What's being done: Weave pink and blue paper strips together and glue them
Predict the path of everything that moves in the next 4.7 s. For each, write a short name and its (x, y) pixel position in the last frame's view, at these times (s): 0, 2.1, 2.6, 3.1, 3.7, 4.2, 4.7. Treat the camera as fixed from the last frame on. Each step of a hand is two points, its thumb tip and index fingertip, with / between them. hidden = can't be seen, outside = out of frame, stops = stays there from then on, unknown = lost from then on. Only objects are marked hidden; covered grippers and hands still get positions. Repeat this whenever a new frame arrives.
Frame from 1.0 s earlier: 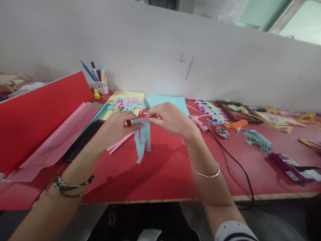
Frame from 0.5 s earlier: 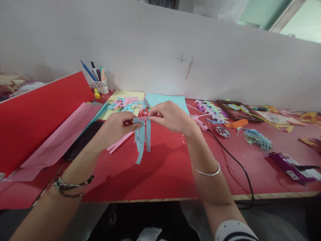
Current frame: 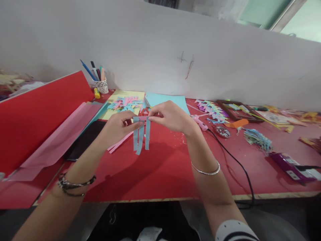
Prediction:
blue paper strips woven onto a pink strip: (141, 129) (141, 123) (141, 122) (141, 123) (142, 122) (140, 129) (142, 131)
left hand: (142, 122)/(135, 127) (133, 111)/(135, 114) (132, 111)/(133, 113) (132, 111)/(134, 114) (133, 112)/(135, 113) (131, 115)/(130, 122) (133, 123)/(130, 130)
right hand: (151, 118)/(152, 124) (140, 114)/(140, 119) (139, 114)/(143, 118) (136, 112)/(137, 116) (136, 111)/(139, 115) (132, 118)/(137, 123) (137, 136)/(140, 140)

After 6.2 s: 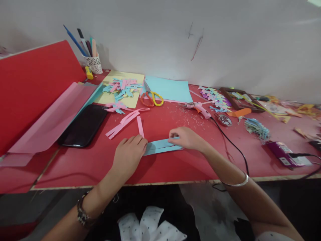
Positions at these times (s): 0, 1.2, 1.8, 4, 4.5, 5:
left hand: (142, 145)/(143, 147) (144, 147)/(145, 148) (144, 164)/(147, 155) (143, 155)/(144, 160) stops
right hand: (169, 141)/(171, 143) (153, 159)/(150, 156) (168, 155)/(160, 152) unknown

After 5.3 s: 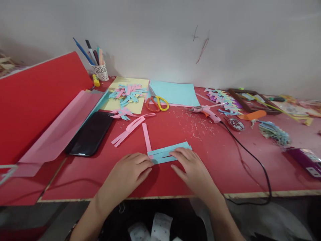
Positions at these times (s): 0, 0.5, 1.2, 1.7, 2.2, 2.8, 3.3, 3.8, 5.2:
left hand: (148, 166)/(153, 167) (148, 164)/(153, 153) (151, 161)/(153, 154) (150, 162)/(152, 156) (150, 164)/(152, 156) (153, 161)/(150, 157) (150, 155)/(148, 156) stops
right hand: (175, 161)/(168, 155) (176, 158)/(170, 159) (175, 157)/(174, 155) (177, 155)/(179, 161) (175, 152)/(177, 157) (152, 157)/(157, 162) (176, 145)/(178, 134) (173, 144)/(174, 133) (168, 150)/(164, 141)

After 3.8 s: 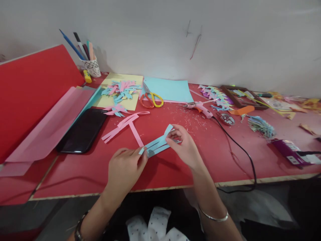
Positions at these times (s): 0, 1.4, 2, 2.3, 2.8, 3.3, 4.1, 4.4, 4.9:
blue paper strips woven onto a pink strip: (155, 146) (152, 147) (152, 147) (152, 147) (152, 149) (152, 148) (148, 147) stops
right hand: (166, 139)/(168, 128) (162, 145)/(159, 136) (164, 144)/(157, 133) (167, 140)/(160, 136) (166, 147)/(158, 143) (167, 139)/(164, 139) (150, 136)/(142, 134) (156, 142)/(151, 139) (158, 143)/(154, 144)

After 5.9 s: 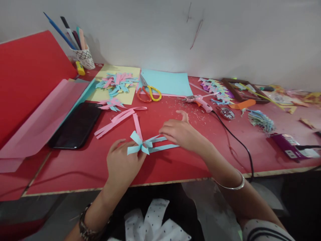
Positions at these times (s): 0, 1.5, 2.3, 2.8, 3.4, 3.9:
blue paper strips woven onto a pink strip: (147, 144) (146, 143) (147, 143) (146, 144) (146, 144) (141, 140)
right hand: (165, 131)/(163, 139) (158, 140)/(152, 134) (162, 139)/(159, 140) (163, 138)/(160, 138) (154, 123)/(145, 133) (147, 142)/(141, 140)

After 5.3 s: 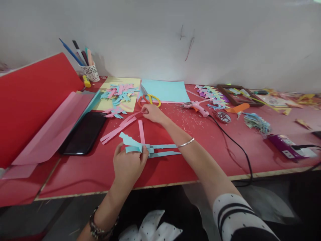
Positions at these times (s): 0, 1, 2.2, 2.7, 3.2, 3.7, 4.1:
long folded pink paper strip: (128, 120) (159, 156) (153, 171) (153, 171) (151, 171) (149, 171) (150, 175)
left hand: (144, 144)/(139, 154) (141, 144)/(138, 155) (139, 144)/(139, 157) (139, 145)/(138, 159) (139, 145)/(138, 162) (142, 146)/(141, 159) (148, 156)/(147, 156)
right hand: (144, 114)/(141, 114) (162, 158)/(159, 161) (156, 159)/(153, 163) (154, 161)/(151, 165) (153, 164)/(150, 167) (152, 166)/(151, 170) (152, 169)/(151, 170)

